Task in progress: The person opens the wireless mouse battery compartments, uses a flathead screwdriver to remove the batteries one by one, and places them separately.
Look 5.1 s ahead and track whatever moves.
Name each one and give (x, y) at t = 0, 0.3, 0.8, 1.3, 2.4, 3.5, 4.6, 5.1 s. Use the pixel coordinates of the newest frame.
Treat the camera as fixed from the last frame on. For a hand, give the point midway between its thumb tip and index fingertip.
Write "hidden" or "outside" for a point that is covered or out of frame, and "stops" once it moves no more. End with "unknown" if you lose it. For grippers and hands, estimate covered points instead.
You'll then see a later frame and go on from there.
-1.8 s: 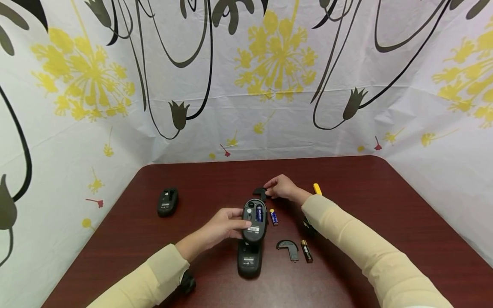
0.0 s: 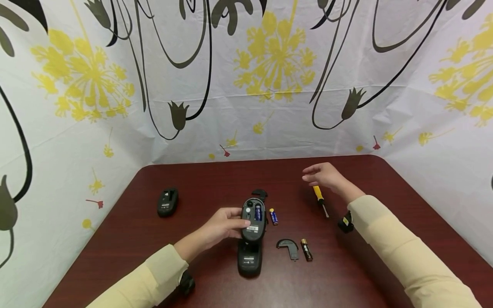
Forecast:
yellow-handled flathead screwdriver: (319, 196) (319, 196) (319, 196) (319, 196) (319, 196) (305, 185) (288, 173) (276, 179)
right hand: (308, 175) (320, 177) (322, 182) (320, 185) (317, 186) (307, 170) (290, 156) (279, 166)

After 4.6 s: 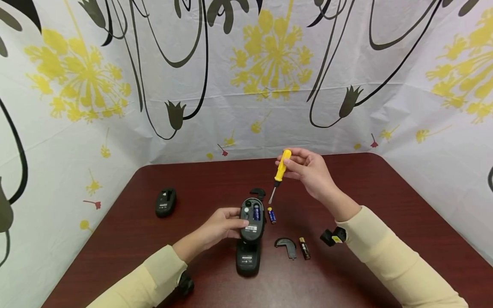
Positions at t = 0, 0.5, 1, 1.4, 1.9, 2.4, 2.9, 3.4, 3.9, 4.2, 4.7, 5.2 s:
yellow-handled flathead screwdriver: (280, 173) (269, 179) (263, 185) (260, 191) (256, 196) (260, 188) (262, 179) (264, 179) (265, 184) (265, 185) stops
right hand: (286, 155) (276, 166) (268, 173) (262, 185) (256, 196) (260, 178) (263, 164) (265, 165) (267, 173) (267, 175) stops

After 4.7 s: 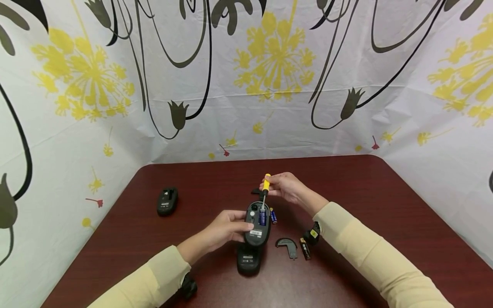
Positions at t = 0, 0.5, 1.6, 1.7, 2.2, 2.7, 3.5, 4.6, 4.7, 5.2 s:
yellow-handled flathead screwdriver: (266, 188) (267, 188) (269, 185) (269, 184) (274, 174) (288, 166) (314, 175) (318, 193) (318, 195) (318, 198)
right hand: (268, 179) (270, 177) (275, 173) (275, 173) (282, 162) (296, 151) (320, 159) (322, 183) (321, 184) (320, 187)

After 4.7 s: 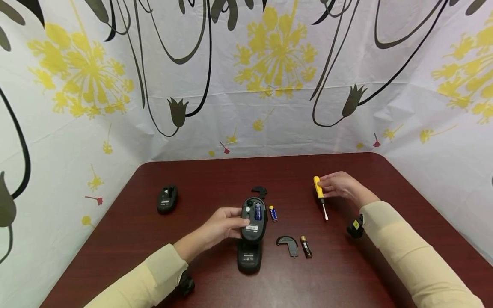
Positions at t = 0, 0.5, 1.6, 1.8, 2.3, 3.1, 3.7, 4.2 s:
right hand: (322, 182) (321, 185) (320, 189) (320, 190) (321, 190) (318, 184) (295, 186) (274, 197)

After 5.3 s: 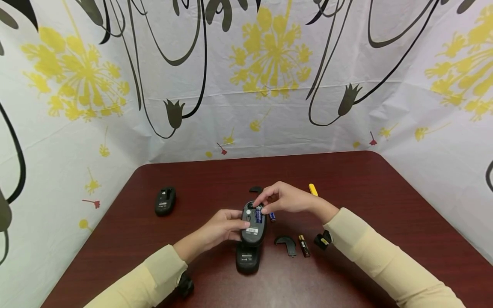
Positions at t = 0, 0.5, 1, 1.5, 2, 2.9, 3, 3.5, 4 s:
blue AA battery: (259, 215) (260, 215) (260, 204) (270, 184) (281, 176) (281, 186) (280, 187) (276, 192) (275, 193)
right hand: (262, 210) (263, 209) (266, 197) (275, 177) (284, 168) (284, 179) (284, 180) (280, 185) (279, 189)

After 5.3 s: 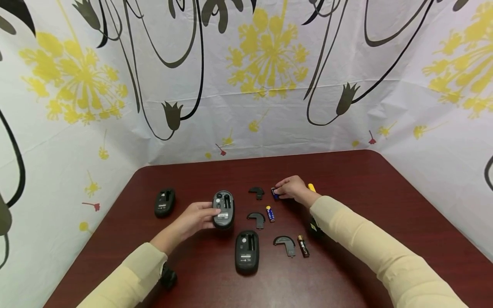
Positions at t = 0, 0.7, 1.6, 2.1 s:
black wireless mouse with gray underside: (223, 210) (213, 212) stops
left hand: (225, 209) (214, 208) stops

